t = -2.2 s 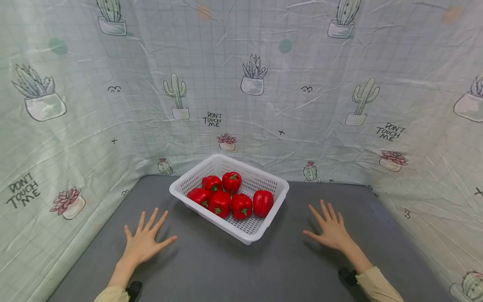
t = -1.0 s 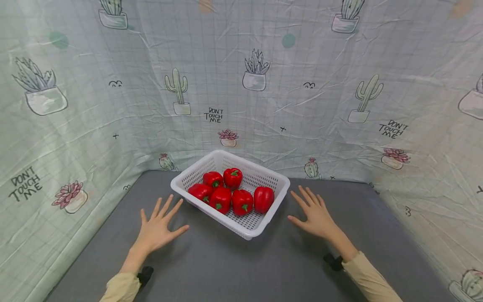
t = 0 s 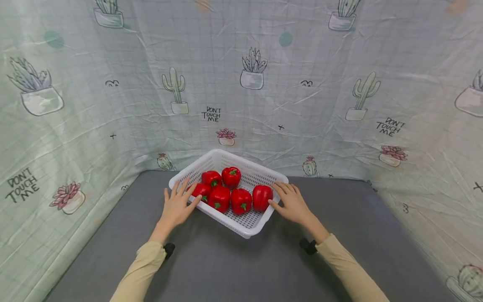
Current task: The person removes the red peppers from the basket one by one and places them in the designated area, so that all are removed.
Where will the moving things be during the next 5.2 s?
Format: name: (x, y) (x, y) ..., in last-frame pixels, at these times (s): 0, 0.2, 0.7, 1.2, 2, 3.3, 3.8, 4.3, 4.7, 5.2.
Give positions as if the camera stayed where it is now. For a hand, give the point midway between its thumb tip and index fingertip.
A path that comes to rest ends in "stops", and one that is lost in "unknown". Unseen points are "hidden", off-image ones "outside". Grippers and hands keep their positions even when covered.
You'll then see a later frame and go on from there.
red bell pepper: (262, 198) (262, 198) (262, 198) (262, 198) (262, 198) (259, 200) (260, 199) (262, 193) (264, 189) (272, 186)
left hand: (197, 191) (197, 188) (194, 183) (190, 182) (188, 182) unknown
right hand: (269, 194) (267, 193) (263, 189) (258, 187) (255, 190) (251, 195) (251, 195) (254, 192) (258, 187) (265, 183)

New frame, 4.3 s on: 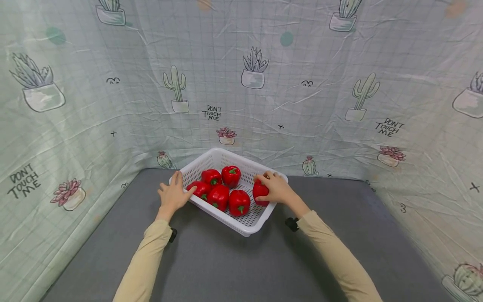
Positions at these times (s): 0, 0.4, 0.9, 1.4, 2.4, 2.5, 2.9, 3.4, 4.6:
red bell pepper: (262, 192) (264, 187) (272, 184) (284, 184) (299, 189) (299, 189) (302, 187) (300, 184) (292, 185)
right hand: (254, 191) (258, 186) (265, 182) (277, 182) (292, 188) (293, 189) (296, 187) (294, 183) (286, 184)

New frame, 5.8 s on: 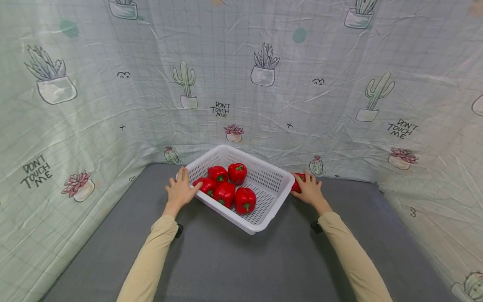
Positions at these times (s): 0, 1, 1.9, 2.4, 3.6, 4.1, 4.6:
right hand: (291, 182) (296, 183) (298, 184) (289, 186) (254, 190) (242, 189) (235, 194)

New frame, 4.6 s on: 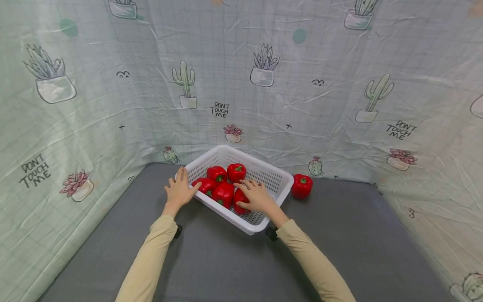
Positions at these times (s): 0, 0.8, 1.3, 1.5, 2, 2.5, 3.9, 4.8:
red bell pepper: (242, 201) (242, 203) (244, 204) (245, 204) (244, 204) (244, 201) (248, 185) (272, 188)
right hand: (234, 195) (236, 203) (237, 203) (237, 201) (239, 207) (243, 201) (245, 185) (269, 189)

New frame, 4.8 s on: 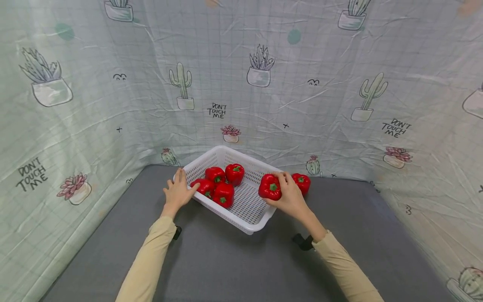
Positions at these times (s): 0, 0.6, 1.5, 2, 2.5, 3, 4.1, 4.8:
red bell pepper: (270, 187) (292, 190) (323, 197) (328, 192) (324, 187) (321, 188) stops
right hand: (267, 188) (290, 189) (320, 196) (325, 191) (322, 185) (318, 187) stops

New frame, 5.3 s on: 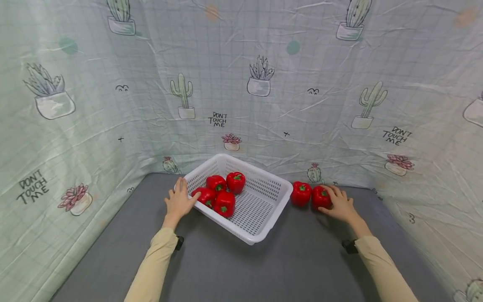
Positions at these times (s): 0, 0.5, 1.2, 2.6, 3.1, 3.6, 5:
right hand: (320, 197) (307, 197) (278, 190) (227, 166) (229, 174) (229, 182) (233, 188)

